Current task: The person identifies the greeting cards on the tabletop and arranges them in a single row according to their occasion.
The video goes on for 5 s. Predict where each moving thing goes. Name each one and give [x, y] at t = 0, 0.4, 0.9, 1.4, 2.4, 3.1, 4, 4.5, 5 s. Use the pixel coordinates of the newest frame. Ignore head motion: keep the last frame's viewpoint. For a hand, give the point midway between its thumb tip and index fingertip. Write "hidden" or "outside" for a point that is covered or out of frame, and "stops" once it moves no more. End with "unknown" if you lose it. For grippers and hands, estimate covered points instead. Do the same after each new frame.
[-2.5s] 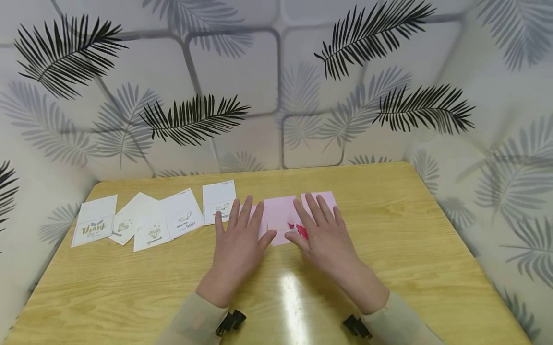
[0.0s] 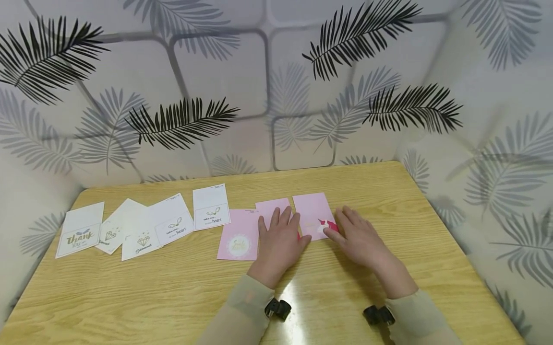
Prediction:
pink unicorn greeting card: [314, 216] [314, 216] [314, 216] [314, 216] [316, 214] [320, 211] [361, 196] [379, 195] [386, 196]
left hand: [303, 221] [303, 223] [303, 223] [303, 223] [303, 223] [303, 216] [344, 204] [364, 206] [372, 213]
right hand: [327, 215] [325, 219] [325, 223] [326, 220] [329, 208] [333, 210] [371, 200] [389, 199] [396, 200]

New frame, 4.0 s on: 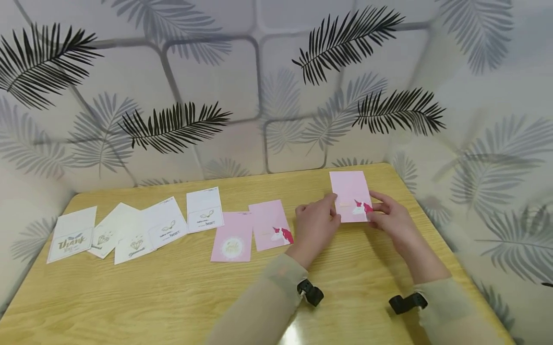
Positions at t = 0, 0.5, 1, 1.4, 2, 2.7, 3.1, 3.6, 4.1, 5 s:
pink unicorn greeting card: [352, 196] [369, 196] [377, 197] stops
left hand: [335, 205] [355, 207] [363, 214] [364, 217] [365, 218] [365, 217] [365, 217] [365, 217] [364, 218] [302, 212]
right hand: [362, 201] [379, 200] [386, 200] [387, 202] [386, 204] [385, 205] [385, 204] [385, 204] [388, 202] [335, 200]

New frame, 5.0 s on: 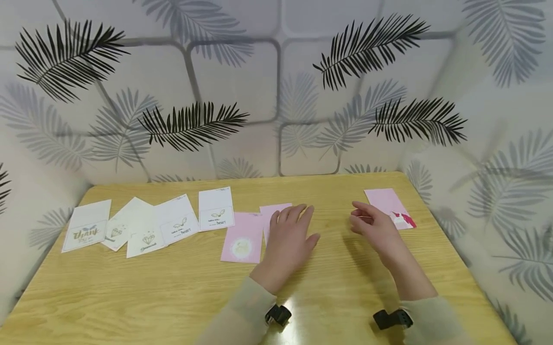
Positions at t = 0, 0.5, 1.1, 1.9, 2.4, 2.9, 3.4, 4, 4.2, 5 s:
pink unicorn greeting card: [280, 227] [280, 227] [280, 227] [280, 227] [281, 225] [281, 225] [283, 225] [299, 215] [307, 212] [337, 212]
left hand: [314, 217] [278, 220] [270, 228] [270, 232] [270, 233] [270, 232] [271, 231] [284, 226] [292, 224] [321, 222]
right hand: [347, 207] [318, 212] [305, 218] [302, 219] [299, 221] [297, 222] [298, 224] [317, 216] [324, 215] [351, 215]

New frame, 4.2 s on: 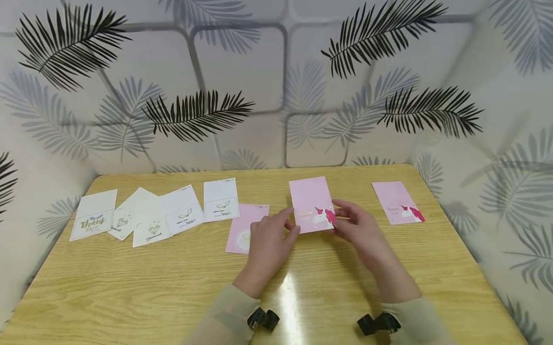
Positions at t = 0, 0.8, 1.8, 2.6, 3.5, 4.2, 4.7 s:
pink unicorn greeting card: [312, 204] [343, 204] [363, 203] stops
left hand: [297, 216] [327, 215] [349, 211] stops
right hand: [330, 207] [357, 208] [376, 207] [376, 213] stops

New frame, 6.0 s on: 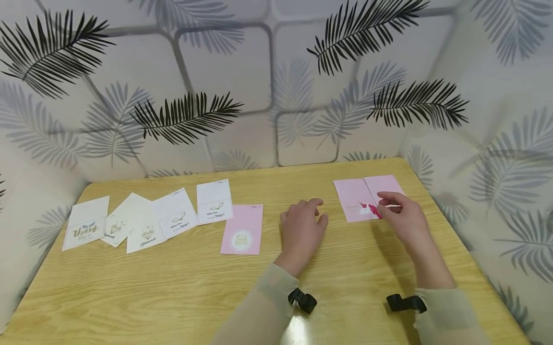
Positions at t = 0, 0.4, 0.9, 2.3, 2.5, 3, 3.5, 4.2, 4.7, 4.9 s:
pink greeting card with white circle: [242, 229] [242, 229] [242, 229] [242, 229] [242, 229] [244, 229] [248, 228] [254, 222] [269, 212] [277, 209]
left hand: [321, 205] [293, 206] [252, 210] [232, 225] [232, 226] [233, 226] [236, 226] [243, 225] [253, 220] [260, 218]
right hand: [370, 198] [348, 199] [313, 206] [269, 216] [267, 216] [266, 218] [266, 218] [271, 215] [288, 209] [295, 207]

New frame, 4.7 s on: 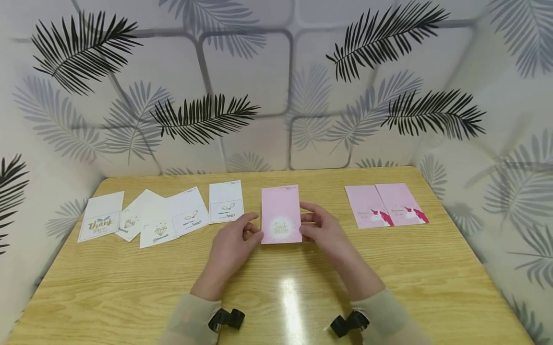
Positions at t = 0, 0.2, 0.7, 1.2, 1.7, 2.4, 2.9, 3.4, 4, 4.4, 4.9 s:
pink greeting card with white circle: [281, 214] [288, 211] [305, 208] [325, 203] [333, 204] [333, 207] stops
left hand: [264, 221] [271, 220] [288, 218] [308, 212] [318, 210] [321, 213] stops
right hand: [299, 212] [306, 210] [322, 207] [341, 204] [349, 206] stops

